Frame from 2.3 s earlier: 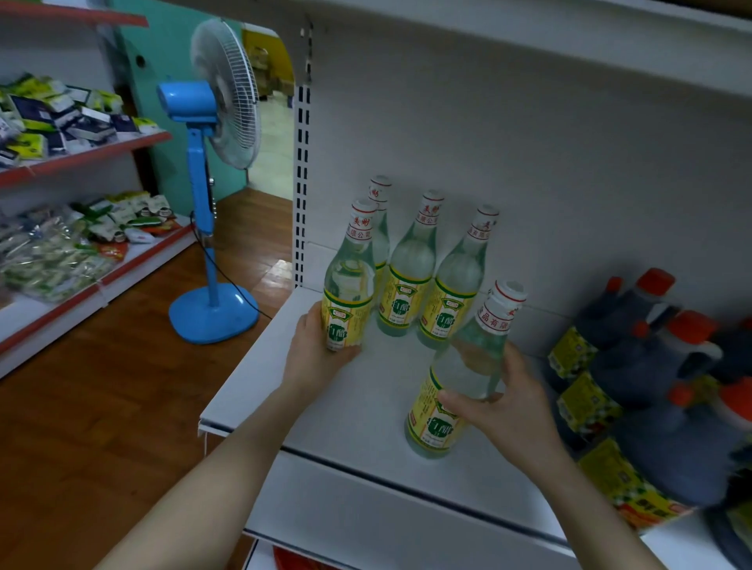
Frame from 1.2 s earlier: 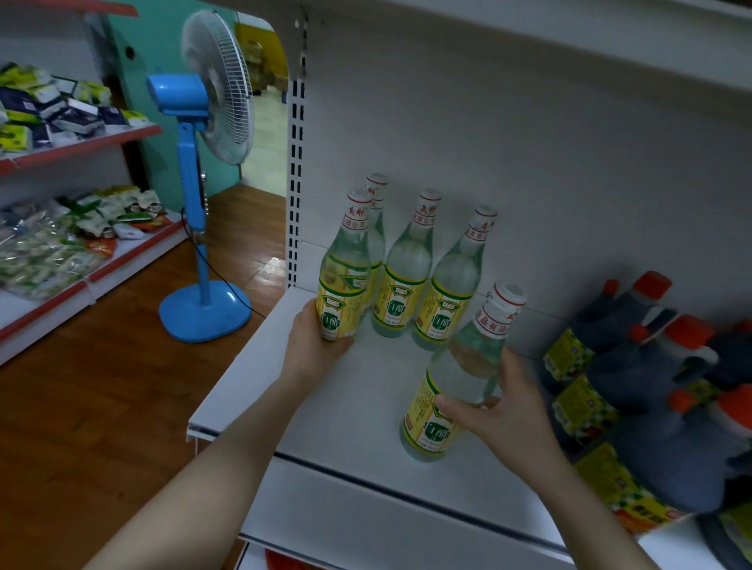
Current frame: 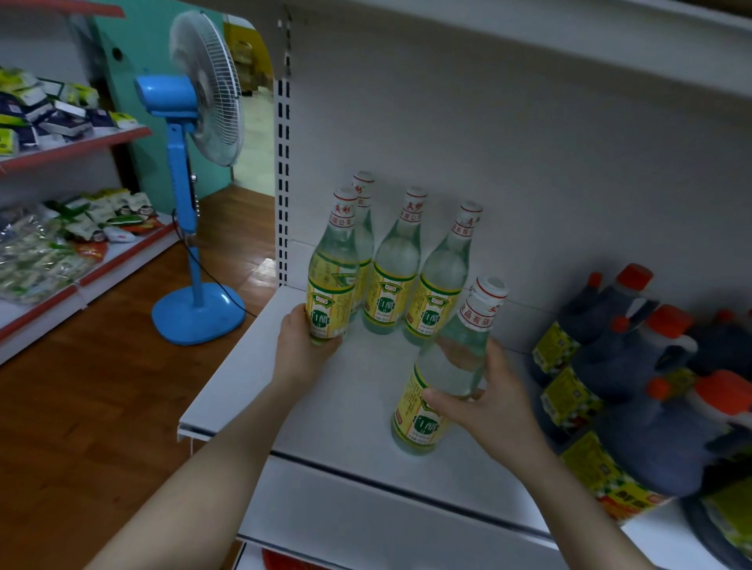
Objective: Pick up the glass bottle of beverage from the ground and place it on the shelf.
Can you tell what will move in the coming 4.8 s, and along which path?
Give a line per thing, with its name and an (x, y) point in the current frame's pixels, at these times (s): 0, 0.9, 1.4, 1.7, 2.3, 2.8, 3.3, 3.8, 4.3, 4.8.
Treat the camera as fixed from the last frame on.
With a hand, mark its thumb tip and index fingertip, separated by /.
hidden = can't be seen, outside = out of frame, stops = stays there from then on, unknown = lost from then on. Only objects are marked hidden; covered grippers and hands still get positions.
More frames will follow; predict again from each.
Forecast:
clear glass bottle with yellow label: (447, 370) (409, 312) (393, 297) (389, 292) (385, 289) (378, 290) stops
left hand: (344, 338)/(320, 314) (341, 393)/(315, 355) (340, 392)/(314, 353) (340, 392)/(315, 354) (340, 392)/(314, 355) (346, 391)/(315, 365) (345, 487)/(290, 452) outside outside outside
right hand: (419, 398)/(449, 338) (392, 334)/(411, 294) (367, 350)/(392, 321) (363, 346)/(389, 315) (362, 355)/(387, 331) (372, 366)/(392, 343) (388, 443)/(390, 384) outside outside outside

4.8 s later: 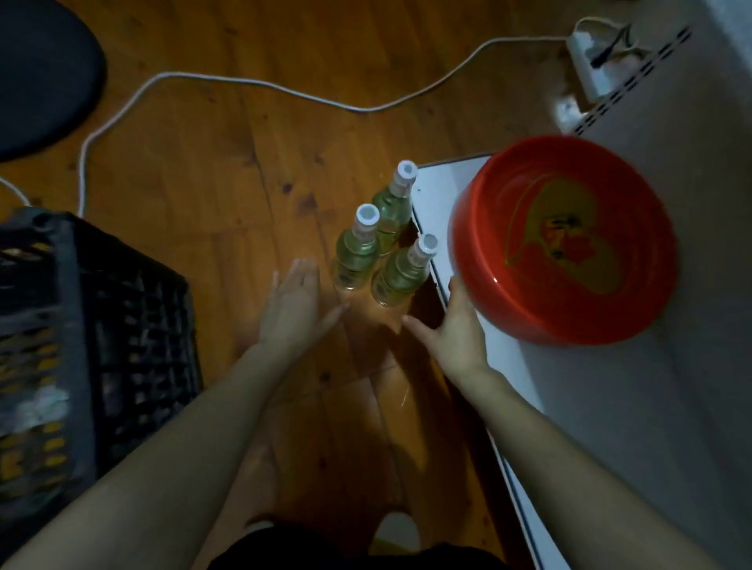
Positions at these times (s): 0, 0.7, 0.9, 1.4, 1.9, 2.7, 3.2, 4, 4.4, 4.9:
clear glass bottle with yellow label: (356, 250) (348, 259) (332, 271) hidden hidden hidden hidden hidden hidden hidden
clear glass bottle with yellow label: (402, 273) (402, 288) (407, 304) hidden hidden hidden hidden hidden hidden hidden
left hand: (346, 299)/(310, 252) (362, 294)/(336, 248) (356, 312)/(319, 262) unknown
right hand: (400, 317)/(451, 274) (376, 309)/(406, 268) (381, 330)/(411, 283) unknown

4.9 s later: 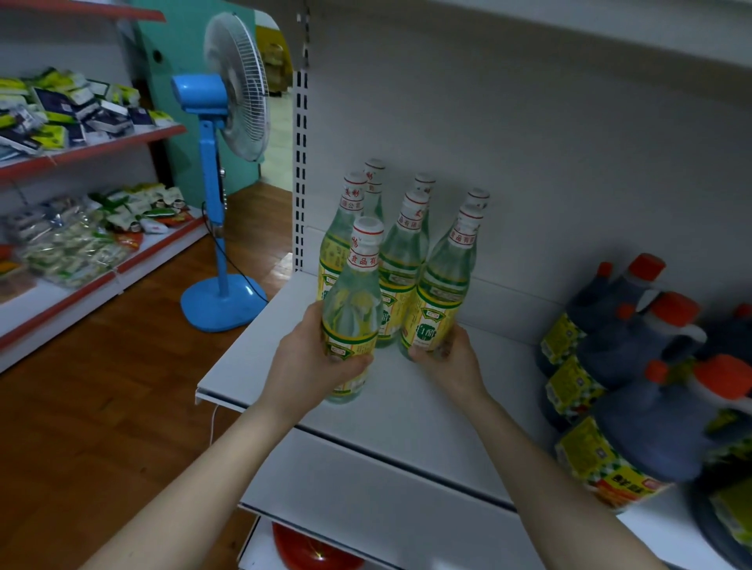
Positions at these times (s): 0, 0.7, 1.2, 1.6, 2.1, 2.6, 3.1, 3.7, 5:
clear glass bottle with yellow label: (351, 313) (350, 312) (350, 312) (313, 288) (315, 279) (317, 279) (318, 277) (311, 278) (311, 278)
left hand: (370, 357)/(343, 308) (370, 356)/(343, 308) (369, 356)/(340, 305) (333, 323)/(303, 279) (323, 352)/(301, 318) (323, 350)/(302, 317) (324, 349)/(301, 325) (320, 357)/(272, 331) outside
right hand: (404, 348)/(427, 325) (411, 348)/(428, 324) (402, 400)/(426, 371) (403, 401)/(427, 369) (399, 396)/(425, 371) (398, 396)/(424, 371) (395, 395)/(425, 373) (400, 394)/(426, 370) outside

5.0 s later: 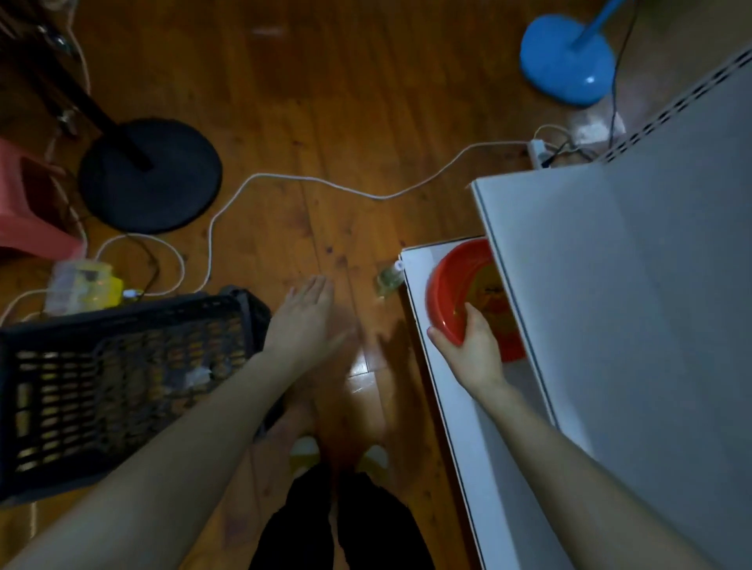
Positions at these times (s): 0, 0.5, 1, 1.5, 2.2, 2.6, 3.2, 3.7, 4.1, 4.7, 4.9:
left hand: (356, 322)/(329, 269) (377, 314)/(361, 278) (384, 303)/(380, 277) (384, 325)/(372, 285) unknown
right hand: (428, 330)/(464, 303) (387, 297)/(413, 278) (381, 292)/(393, 273) (370, 295)/(385, 271) unknown

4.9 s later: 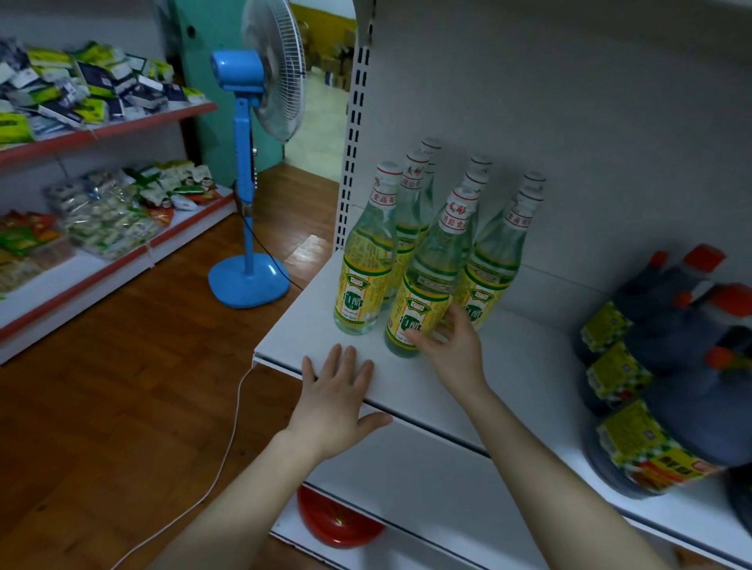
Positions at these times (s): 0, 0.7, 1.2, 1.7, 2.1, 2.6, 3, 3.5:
left hand: (398, 419)/(371, 353) (394, 418)/(371, 353) (396, 416)/(369, 354) (396, 413)/(371, 354) (355, 330)/(316, 291) (369, 319)/(345, 294) stops
right hand: (405, 334)/(428, 301) (399, 337)/(420, 305) (400, 339)/(421, 305) (400, 339)/(421, 307) (400, 354)/(423, 322) stops

